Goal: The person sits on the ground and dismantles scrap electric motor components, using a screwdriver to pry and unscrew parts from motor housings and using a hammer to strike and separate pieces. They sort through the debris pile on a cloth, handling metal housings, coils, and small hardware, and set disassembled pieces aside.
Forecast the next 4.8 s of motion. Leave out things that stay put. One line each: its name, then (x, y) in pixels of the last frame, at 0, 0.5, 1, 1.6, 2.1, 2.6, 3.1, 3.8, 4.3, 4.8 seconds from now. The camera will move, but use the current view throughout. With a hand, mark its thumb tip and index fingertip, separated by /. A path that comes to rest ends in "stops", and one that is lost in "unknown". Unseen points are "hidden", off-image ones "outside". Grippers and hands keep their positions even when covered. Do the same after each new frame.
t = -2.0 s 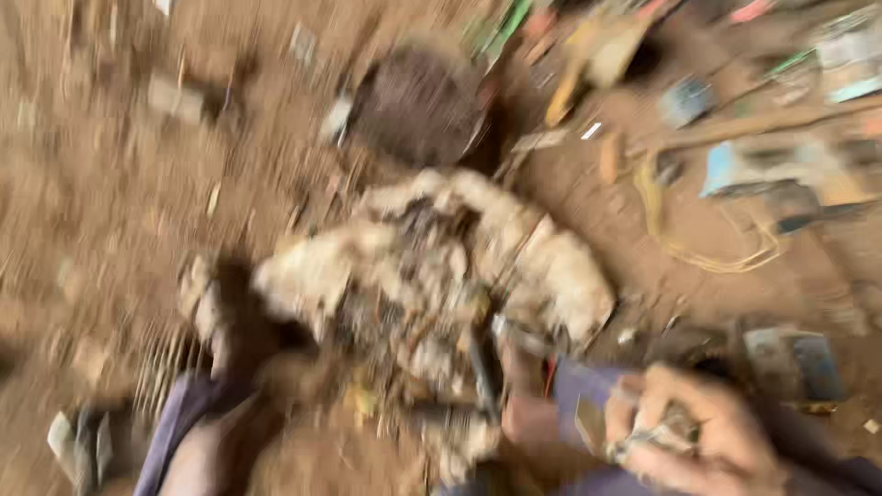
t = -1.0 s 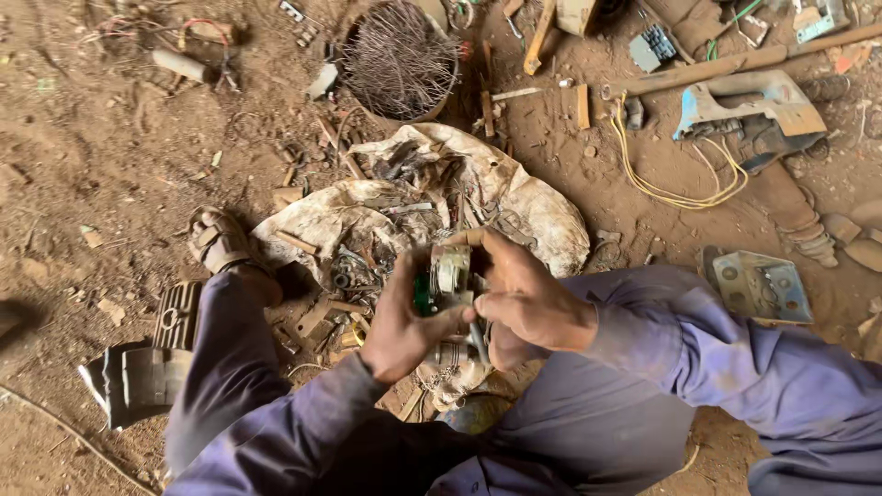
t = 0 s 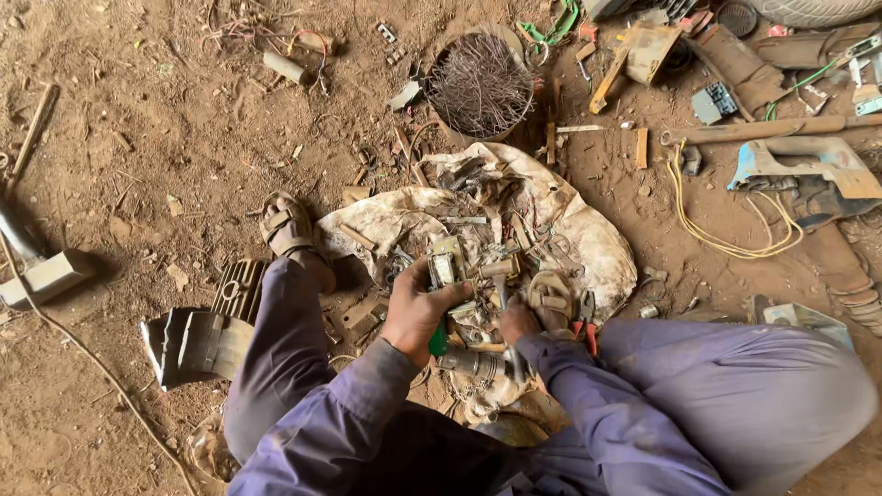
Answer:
small metal electric motor assembly: (446, 263) (424, 245) (437, 249) (455, 252) (428, 246) (375, 251) (369, 251) (398, 214) (496, 258) (516, 253)
green screwdriver handle: (438, 339) (427, 312) (437, 311) (442, 318) (418, 322) (374, 326) (395, 305) (485, 247) (502, 242) (522, 263)
steel screwdriver shaft: hidden hidden hidden hidden (405, 362) (405, 362) (440, 319) (514, 231) (530, 195) (631, 167)
small hammer with metal handle: (503, 303) (531, 246) (493, 252) (508, 246) (513, 280) (492, 311) stops
left hand: (466, 287)/(460, 265) (447, 255)/(435, 246) (460, 259)/(452, 244) (467, 267)/(456, 246) (444, 268)/(434, 251) (390, 261)/(379, 249) (349, 250)/(368, 246) (396, 203)/(399, 188) (511, 257)/(517, 238) (535, 281)/(519, 291)
right hand: (492, 314)/(504, 301) (515, 245)/(511, 257) (496, 262)/(503, 263) (515, 271)/(516, 264) (505, 292)/(518, 292) (413, 336)/(419, 318) (403, 351)/(411, 334) (506, 265)/(503, 265) (539, 256)/(526, 235) (602, 204)/(634, 173)

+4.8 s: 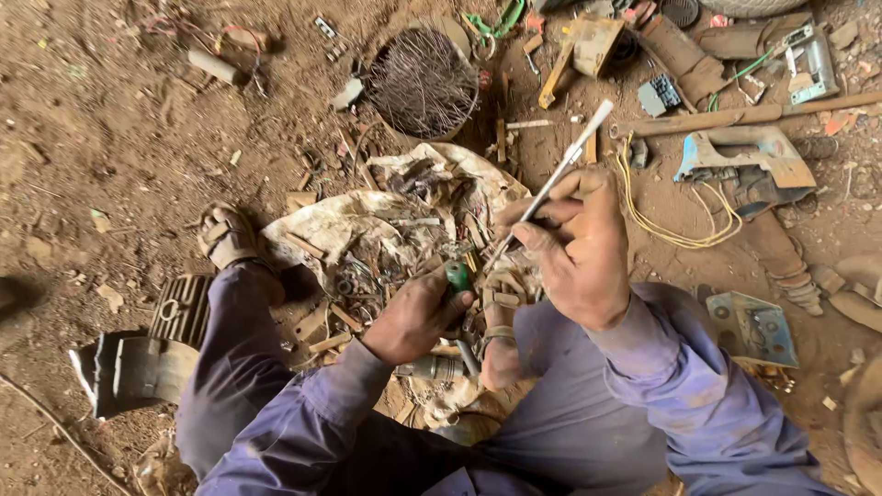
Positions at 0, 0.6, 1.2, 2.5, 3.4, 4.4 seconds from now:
small metal electric motor assembly: (452, 267) (446, 275) (448, 296) (470, 372) (461, 326) (444, 296)
green screwdriver handle: (458, 277) (469, 286) (477, 307) (490, 317) (490, 375) (472, 303)
steel screwdriver shaft: (549, 186) (526, 201) hidden (760, 304) (746, 300) (598, 269)
left hand: (470, 296)/(457, 305) (476, 305)/(464, 281) (468, 327)/(461, 315) (489, 340)/(490, 343) (482, 368)/(511, 340) (465, 320)/(456, 295)
right hand: (520, 224)/(549, 194) (502, 238)/(512, 207) (646, 237)/(640, 235) (871, 311)/(847, 312) (704, 298)/(711, 308) (562, 277)/(560, 267)

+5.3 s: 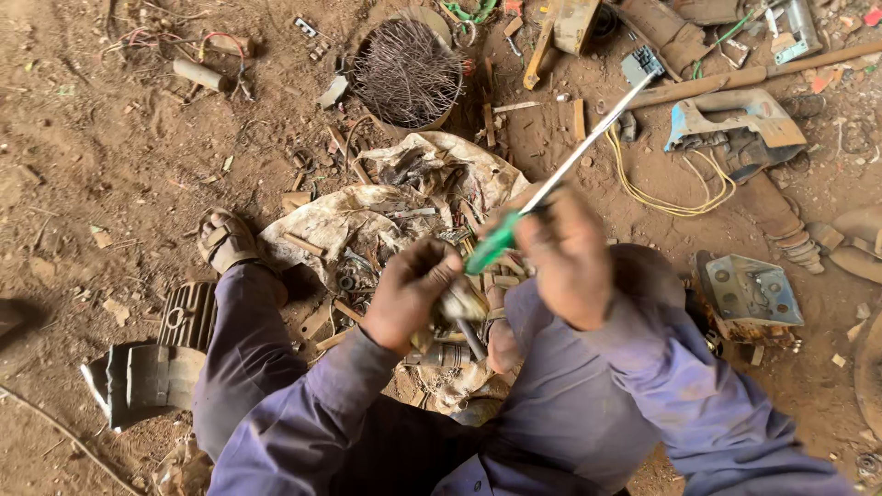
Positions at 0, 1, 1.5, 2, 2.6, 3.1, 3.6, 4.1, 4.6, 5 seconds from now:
small metal electric motor assembly: (455, 289) (384, 239) (390, 241) (397, 241) (383, 228) (444, 250) (484, 210) (503, 207) (511, 239) (387, 222)
green screwdriver handle: (493, 242) (536, 277) (529, 285) (542, 278) (541, 254) (494, 244) (537, 223) (544, 216) (555, 221) (553, 238)
steel screwdriver shaft: (588, 142) (450, 244) (448, 255) (462, 259) (496, 237) (471, 163) (528, 142) (528, 138) (534, 150) (504, 203)
left hand: (455, 258)/(459, 257) (356, 204)/(377, 205) (384, 211)/(385, 201) (436, 279)/(369, 189) (430, 252)/(354, 187) (476, 286)/(430, 208) (502, 274)/(462, 186) (504, 278)/(477, 190) (521, 312)/(501, 197) (422, 261)/(365, 180)
right hand: (517, 224)/(507, 217) (519, 284)/(506, 253) (512, 291)/(496, 261) (526, 288)/(511, 262) (523, 263)/(522, 247) (463, 248)/(468, 258) (505, 229)/(518, 228) (524, 222)/(520, 210) (544, 226)/(536, 214) (544, 250)/(533, 222)

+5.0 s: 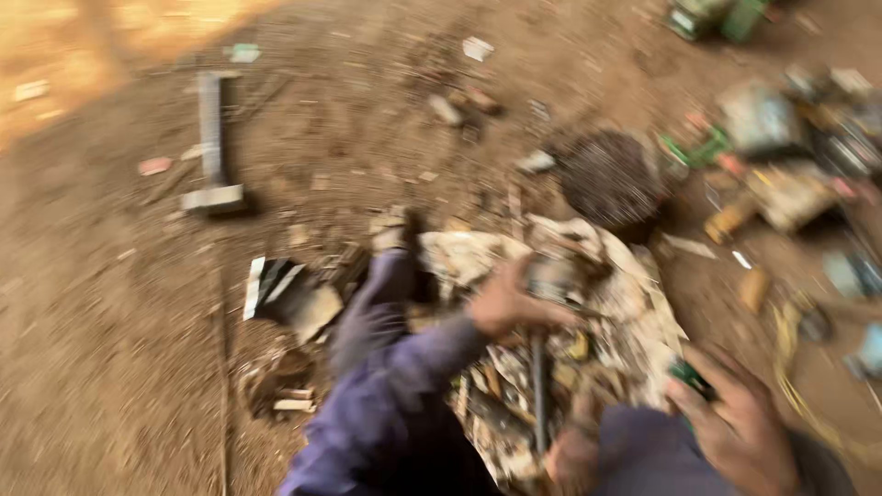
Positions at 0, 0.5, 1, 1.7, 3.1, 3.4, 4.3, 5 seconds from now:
small metal electric motor assembly: (554, 281) (518, 305) (528, 317) (540, 332) (532, 345) (527, 324) (526, 308) (544, 320)
green screwdriver handle: (692, 379) (652, 419) (646, 410) (652, 398) (649, 409) (635, 396) (646, 386) (695, 404)
steel screwdriver shaft: (657, 321) (580, 367) (587, 371) (589, 367) (582, 378) (575, 358) (583, 347) (612, 346)
left hand: (574, 326)/(548, 241) (504, 364)/(545, 268) (528, 376)/(566, 277) (535, 387)/(566, 307) (526, 378)/(560, 328) (521, 353)/(550, 305) (527, 334)/(547, 270) (538, 360)/(580, 293)
right hand: (677, 384)/(676, 353) (644, 419)/(629, 380) (646, 413)/(626, 390) (624, 395)/(632, 383) (624, 405)/(626, 394) (615, 388)/(621, 374) (624, 380)/(633, 363) (662, 401)/(669, 375)

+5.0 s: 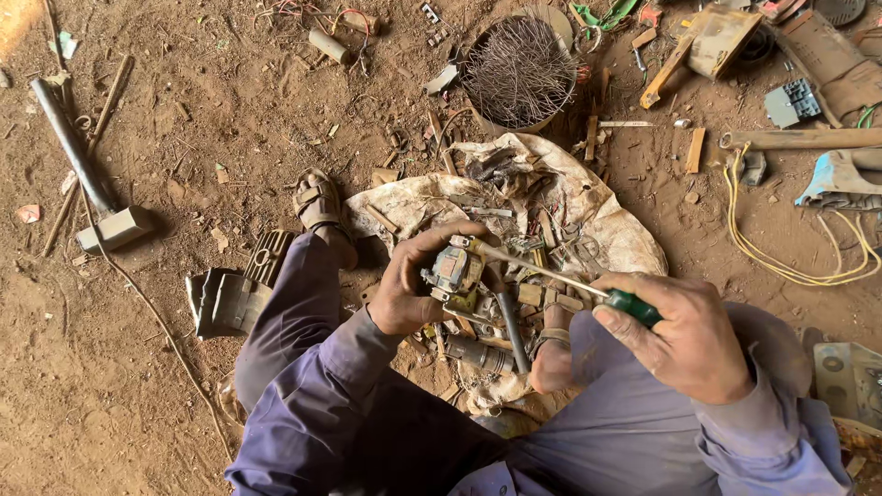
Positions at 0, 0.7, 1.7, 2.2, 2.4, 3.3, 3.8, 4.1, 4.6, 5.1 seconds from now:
small metal electric motor assembly: (455, 271) (503, 303) (516, 319) (527, 306) (525, 311) (529, 308) (522, 309) (530, 274) (428, 224) (433, 217)
green screwdriver handle: (633, 307) (557, 304) (585, 308) (592, 300) (591, 305) (589, 308) (582, 310) (577, 273) (546, 210) (579, 225)
steel screwdriver shaft: (540, 271) (461, 270) (499, 260) (511, 239) (518, 248) (506, 250) (499, 257) (520, 210) (494, 191) (543, 192)
left hand: (459, 316)/(486, 228) (505, 350)/(523, 256) (503, 344)/(531, 288) (511, 341)/(522, 279) (499, 323)/(516, 278) (506, 327)/(522, 284) (504, 319)/(517, 272) (502, 283)/(514, 243) (410, 209)/(403, 215) (430, 212)/(431, 221)
right hand: (598, 314)/(603, 283) (516, 316)/(537, 289) (546, 324)/(551, 294) (564, 310)/(568, 277) (557, 314)/(567, 280) (558, 317)/(561, 283) (552, 324)/(555, 293) (549, 280)/(563, 271) (528, 219)/(543, 214) (526, 277)/(536, 278)

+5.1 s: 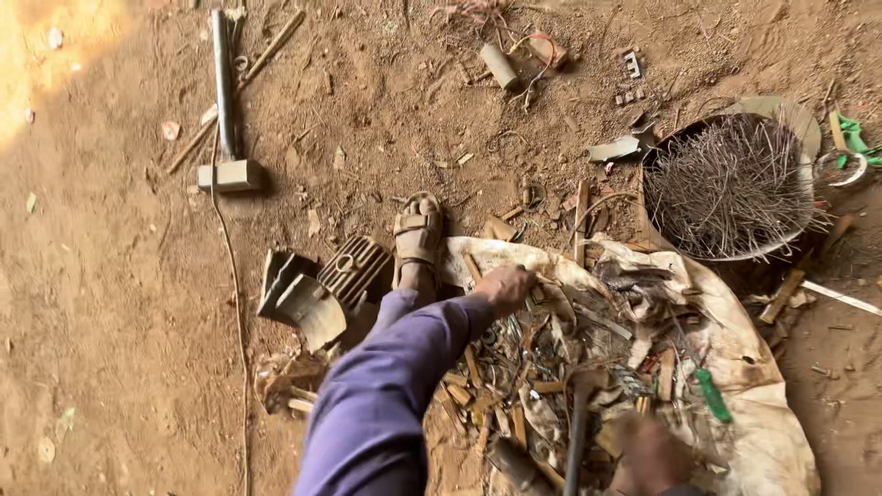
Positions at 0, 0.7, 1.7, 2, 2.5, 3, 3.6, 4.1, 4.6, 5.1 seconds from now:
small metal electric motor assembly: (531, 287) (534, 290) (567, 320) (564, 322) (559, 327) (559, 325) (560, 327) (583, 317) (559, 309) (570, 314)
small hammer with metal handle: (579, 427) (615, 389) (611, 368) (666, 361) (634, 350) (609, 342) (634, 348) (606, 389) stops
left hand: (529, 282)/(526, 289) (529, 298)/(529, 292) (559, 330)/(554, 335) (568, 329)/(559, 338) (556, 333)/(547, 341) (561, 331)/(551, 340) (570, 326)/(558, 334) (585, 312)/(566, 324) (553, 324)/(552, 288) (561, 318)/(555, 299)
right hand: (612, 412)/(621, 414) (608, 405)/(601, 419) (598, 358)/(605, 372) (662, 374)/(651, 382) (627, 367)/(618, 384) (611, 345)/(598, 364) (624, 357)/(617, 381) (582, 399)/(584, 415) (577, 404)/(577, 407) (579, 405)/(580, 409)

